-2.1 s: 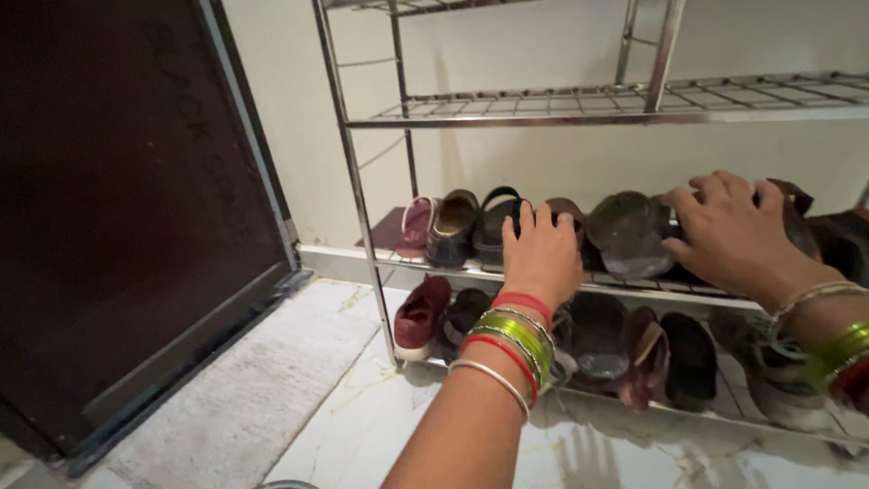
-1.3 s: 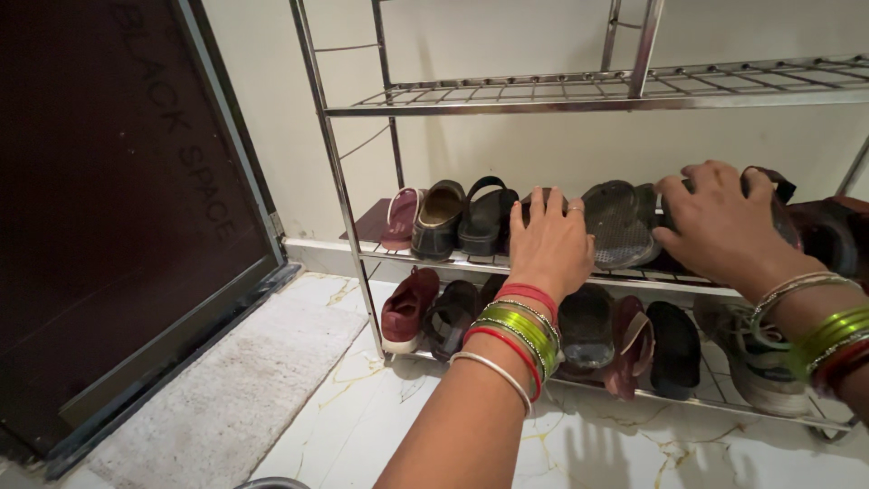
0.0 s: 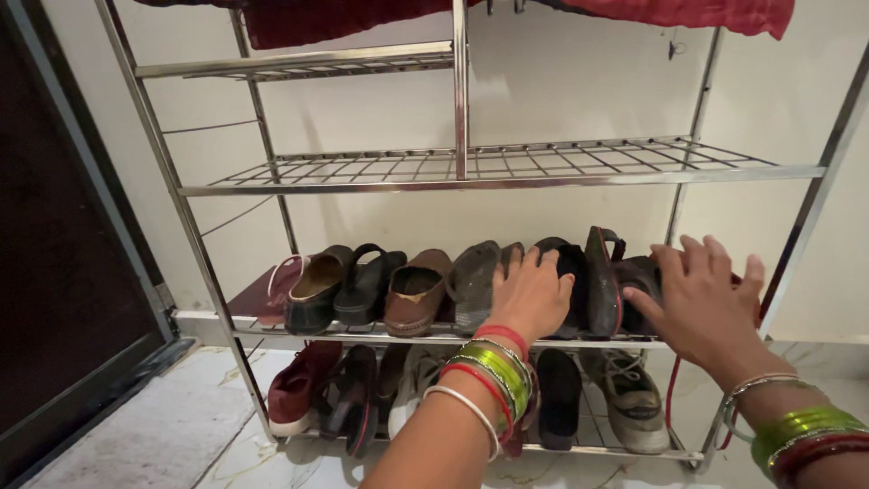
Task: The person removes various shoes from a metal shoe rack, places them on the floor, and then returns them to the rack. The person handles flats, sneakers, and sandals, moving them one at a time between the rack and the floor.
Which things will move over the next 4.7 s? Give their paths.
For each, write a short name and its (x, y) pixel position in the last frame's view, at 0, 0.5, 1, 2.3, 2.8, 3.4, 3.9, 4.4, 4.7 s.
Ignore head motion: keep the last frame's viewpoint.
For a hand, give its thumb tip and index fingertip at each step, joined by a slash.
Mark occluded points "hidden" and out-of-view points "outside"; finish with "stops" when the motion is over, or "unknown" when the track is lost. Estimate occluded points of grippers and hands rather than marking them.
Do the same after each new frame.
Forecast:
left hand: (569, 278)/(552, 250) (564, 280)/(547, 253) (514, 282)/(503, 253) (264, 339)/(254, 307) (269, 360)/(260, 329) (407, 357)/(398, 322) (424, 367)/(414, 320) (300, 402)/(299, 358) (274, 414)/(272, 364)
right hand: (630, 294)/(661, 249) (650, 287)/(680, 246) (582, 287)/(607, 240) (284, 361)/(283, 310) (280, 392)/(269, 336) (449, 367)/(444, 318) (440, 354)/(435, 301) (308, 386)/(291, 330) (284, 400)/(272, 347)

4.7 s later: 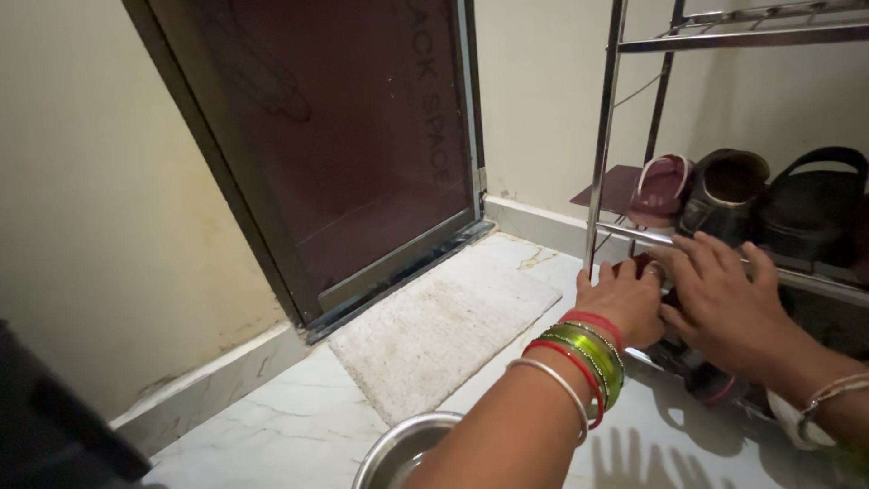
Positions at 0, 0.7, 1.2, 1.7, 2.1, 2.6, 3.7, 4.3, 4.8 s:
black loafer with tan lining: (724, 194) (724, 194) (724, 194) (724, 194) (718, 185) (718, 194) (656, 185) (633, 239) (586, 307)
left hand: (654, 322)/(648, 269) (722, 255)/(703, 202) (718, 255)/(720, 200) (698, 257)/(685, 203) (681, 230)/(679, 209) (694, 225)/(685, 213) (659, 210)/(643, 203) (626, 275)/(604, 257) (562, 314)/(559, 320)
right hand: (665, 312)/(664, 251) (775, 292)/(801, 232) (755, 287)/(776, 238) (699, 267)/(716, 208) (689, 249)/(706, 219) (697, 264)/(710, 222) (696, 251)/(686, 234) (646, 265)/(656, 224) (610, 327)/(603, 293)

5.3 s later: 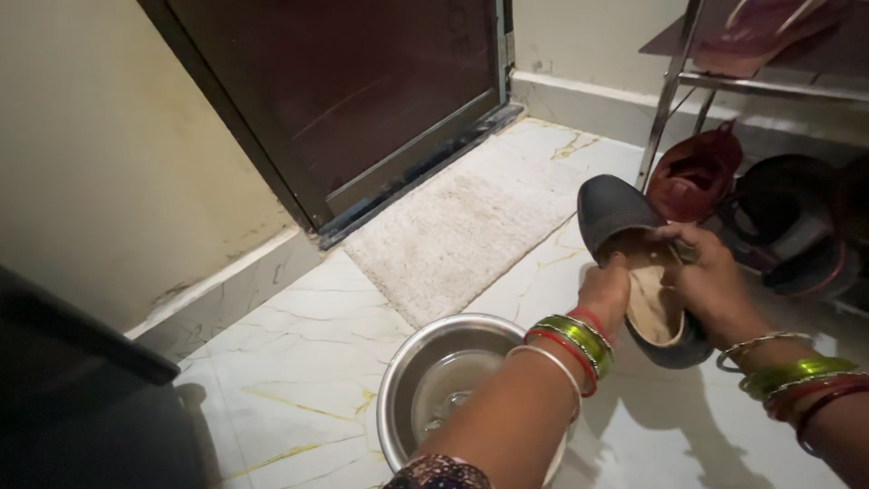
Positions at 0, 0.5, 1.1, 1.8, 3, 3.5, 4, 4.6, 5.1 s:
black loafer with tan lining: (641, 266) (619, 308) (601, 318) (561, 321) (570, 302) (576, 287) hidden hidden (569, 278)
left hand: (617, 254)/(607, 273) (595, 298)/(591, 308) (583, 327)/(576, 318) (486, 316)/(482, 329) (543, 313)/(548, 290) (580, 304)/(565, 281) (662, 172)/(668, 133) outside outside
right hand: (668, 276)/(658, 242) (645, 317)/(633, 284) (624, 325)/(617, 291) (582, 331)/(579, 296) (587, 331)/(608, 310) (588, 326)/(595, 274) (692, 205)/(713, 136) outside outside

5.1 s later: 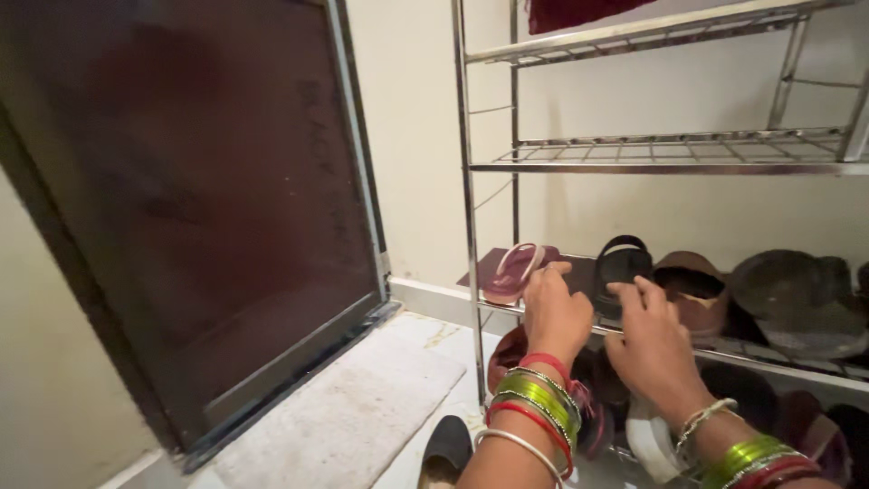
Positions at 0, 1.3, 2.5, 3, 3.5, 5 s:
black strap sandal: (622, 268) (625, 273) (612, 283) stops
grey flip-flop: (785, 302) (785, 302) (785, 302) (782, 301) (753, 292) (763, 293)
dark grey flip-flop: hidden hidden (845, 289) (845, 289) (823, 316) (812, 291)
left hand: (575, 293)/(566, 266) (641, 344)/(634, 313) (774, 395)/(770, 319) (795, 376)/(770, 327) (755, 327)/(736, 347) (766, 364)/(745, 316)
right hand: (613, 335)/(615, 287) (680, 345)/(709, 311) (782, 354)/(822, 329) (835, 319)/(852, 303) (812, 375)/(842, 339) (858, 388)/outside

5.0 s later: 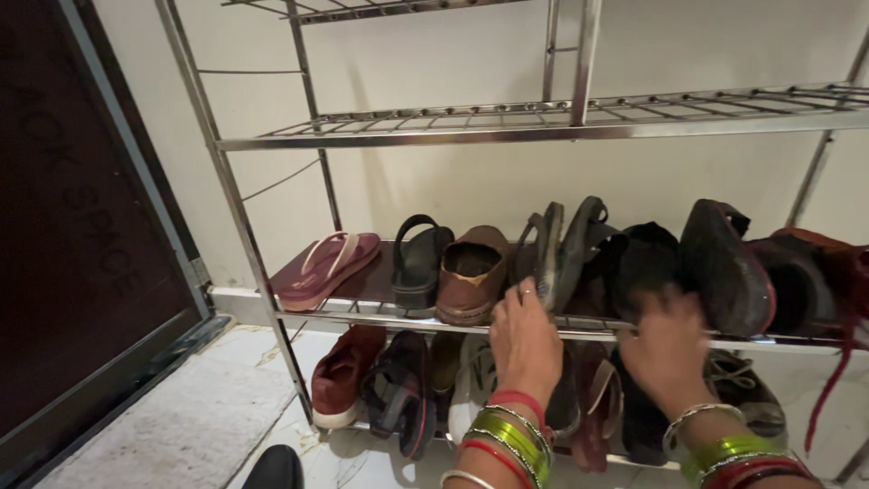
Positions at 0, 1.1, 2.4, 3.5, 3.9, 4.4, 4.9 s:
black sandal with red trim: (726, 266) (731, 247) (703, 273) hidden hidden hidden hidden
left hand: (550, 324)/(530, 280) (707, 382)/(718, 296) (595, 364)/(623, 311) (424, 434)/(430, 389) (386, 447)/(387, 417) (365, 468)/(343, 418) (381, 460)/(363, 412)
right hand: (621, 330)/(640, 289) (724, 313)/(724, 274) (590, 368)/(603, 300) (458, 432)/(460, 372) (425, 443)/(431, 389) (399, 463)/(384, 424) (401, 446)/(402, 398)

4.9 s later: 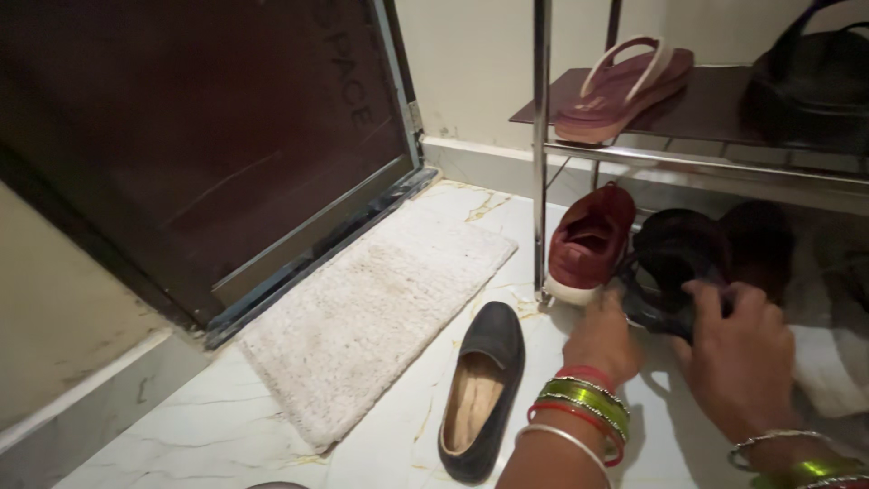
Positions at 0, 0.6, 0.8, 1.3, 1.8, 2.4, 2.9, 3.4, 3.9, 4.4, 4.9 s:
dark sandal with red-striped sole: (672, 272) (685, 283) (674, 252) (667, 256) (674, 273) stops
white lace-up sneaker: (831, 319) (831, 319) (831, 319) (831, 319) (831, 319) (831, 319) outside (866, 300) outside outside outside
black loafer with brown insole: (758, 247) (758, 247) (758, 247) (758, 247) (758, 247) (751, 263) (747, 266) (752, 287) (760, 289) (755, 304) (719, 334)
left hand: (638, 353)/(613, 292) (680, 357)/(657, 274) (654, 310)/(644, 249) (675, 360)/(663, 277) (751, 356)/(758, 265) (785, 368)/(760, 309) (765, 350)/(748, 322) (748, 363)/(742, 349) (771, 347)/(748, 323) (786, 354)/(754, 331) (760, 364)/(734, 332)
right hand: (677, 346)/(695, 289) (693, 315)/(730, 309) (660, 290)/(683, 278) (719, 372)/(726, 326) (753, 371)/(780, 317) (784, 380)/(809, 314) (855, 330)/outside (778, 385)/(809, 322) (777, 365)/(800, 314) (787, 335)/(785, 316) (736, 302)/(731, 313)

